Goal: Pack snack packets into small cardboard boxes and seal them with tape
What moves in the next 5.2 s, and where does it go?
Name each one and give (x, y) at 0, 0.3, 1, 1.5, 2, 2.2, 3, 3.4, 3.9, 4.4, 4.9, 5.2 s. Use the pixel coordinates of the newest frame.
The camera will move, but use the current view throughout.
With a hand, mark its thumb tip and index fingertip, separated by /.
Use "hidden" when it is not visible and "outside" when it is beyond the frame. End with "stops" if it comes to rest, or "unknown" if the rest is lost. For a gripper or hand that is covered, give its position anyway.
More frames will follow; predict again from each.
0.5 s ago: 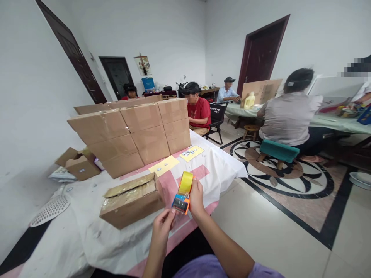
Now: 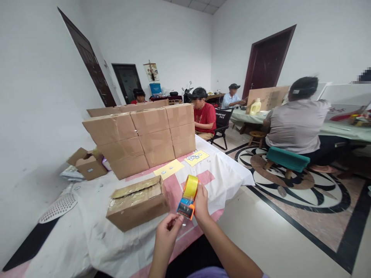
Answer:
orange and blue tape dispenser with yellow roll: (188, 197) (188, 197) (188, 200) (192, 196) (202, 172) (197, 171) stops
strip of clear tape: hidden hidden hidden hidden (153, 232) (146, 232) (149, 227) (130, 198) (114, 193) (110, 196) (114, 195) (115, 195)
left hand: (184, 216)/(184, 221) (183, 217)/(183, 225) (187, 220)/(183, 227) (186, 219)/(184, 225) (161, 226)/(159, 231) (153, 228)/(149, 223) (151, 226)/(140, 219) (118, 215)/(113, 210) (111, 202)/(110, 202) (105, 198)/(110, 195) (108, 200)/(115, 195) (109, 201)/(113, 194)
right hand: (197, 182)/(195, 188) (198, 181)/(194, 186) (196, 185)/(195, 191) (200, 182)/(198, 189) (207, 161)/(203, 165) (200, 159)/(198, 164) (151, 221)/(151, 222) (142, 190)/(144, 193) (113, 185)/(116, 188) (113, 191)/(114, 194) (119, 191)/(117, 195) (118, 192)/(118, 195)

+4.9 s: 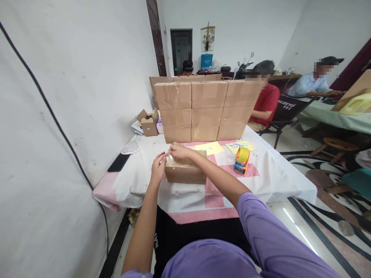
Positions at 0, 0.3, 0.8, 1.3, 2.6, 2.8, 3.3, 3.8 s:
small white label sticker: hidden hidden hidden hidden (202, 149) (204, 149) (206, 144) (215, 161)
left hand: (165, 156)/(169, 154) (165, 157)/(168, 153) (166, 163)/(170, 160) (169, 166)/(171, 162) (171, 170)/(165, 164) stops
right hand: (171, 152)/(170, 155) (170, 153)/(170, 155) (170, 154)/(170, 157) (172, 157)/(176, 146) (203, 149)/(202, 149) (205, 148)/(204, 148) (206, 142)/(208, 144) (217, 151)/(220, 157)

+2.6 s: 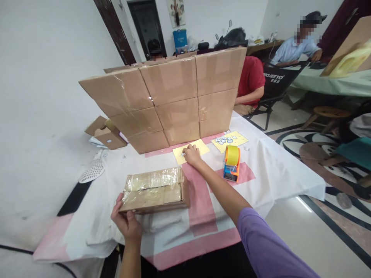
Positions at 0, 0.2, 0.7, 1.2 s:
small white label sticker: (184, 153) (186, 152) (185, 147) (197, 172)
right hand: (184, 154)/(182, 154) (186, 152)/(184, 153) (184, 147)/(186, 149) (195, 163)/(201, 168)

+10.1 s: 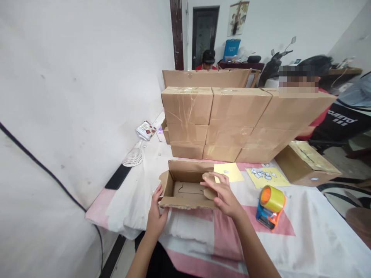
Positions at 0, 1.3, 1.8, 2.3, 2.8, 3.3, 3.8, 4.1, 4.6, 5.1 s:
white Super Meal snack packet: (146, 130) (146, 130) (144, 128) (116, 145) (190, 173) (200, 183) (195, 182) (199, 182) (200, 182) (194, 182)
left hand: (168, 203)/(163, 188) (141, 139)/(137, 138) (145, 130)/(143, 131) (95, 149)/(103, 148) (174, 172)/(168, 166) (184, 181)/(188, 176) (177, 179)/(180, 177) (178, 180)/(181, 180) (179, 180)/(183, 180) (165, 223)/(169, 186)

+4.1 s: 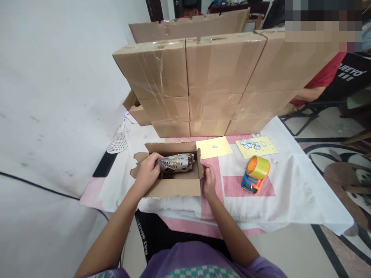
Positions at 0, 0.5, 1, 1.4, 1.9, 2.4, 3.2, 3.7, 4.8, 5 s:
orange and blue tape dispenser with yellow roll: (256, 175) (256, 175) (256, 175) (256, 175) (256, 175) (256, 175) (217, 201) (216, 202) hidden hidden
small cardboard box: (171, 170) (172, 169) (173, 170) (174, 163) (175, 167) (175, 167) (173, 169) stops
left hand: (159, 162)/(163, 161) (161, 161)/(166, 160) (148, 204)/(151, 169) (154, 187)/(152, 161) (156, 166)/(153, 153) (181, 182)/(176, 161) (215, 221)/(211, 214) (214, 229)/(215, 224) (203, 236)/(205, 242) (202, 238)/(194, 213)
right hand: (207, 168)/(203, 166) (208, 168)/(203, 166) (200, 171)/(195, 169) (198, 158)/(201, 143) (198, 161)/(192, 153) (236, 181)/(245, 170) (230, 218)/(223, 208) (228, 220)/(222, 211) unknown

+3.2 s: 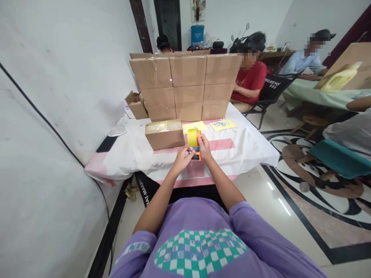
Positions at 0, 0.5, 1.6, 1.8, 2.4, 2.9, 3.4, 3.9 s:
orange and blue tape dispenser with yellow roll: (195, 143) (194, 143) hidden hidden (189, 155) (215, 136) (206, 124) (206, 124)
strip of clear tape: hidden hidden hidden (180, 149) (180, 141) (173, 147) (177, 146) (179, 124)
left hand: (194, 151)/(192, 151) (192, 151)/(194, 153) (188, 165)/(189, 170) (185, 155)/(180, 147) (190, 153)/(180, 137) (172, 145)/(170, 142) (178, 151)/(178, 148) (162, 131)/(160, 126)

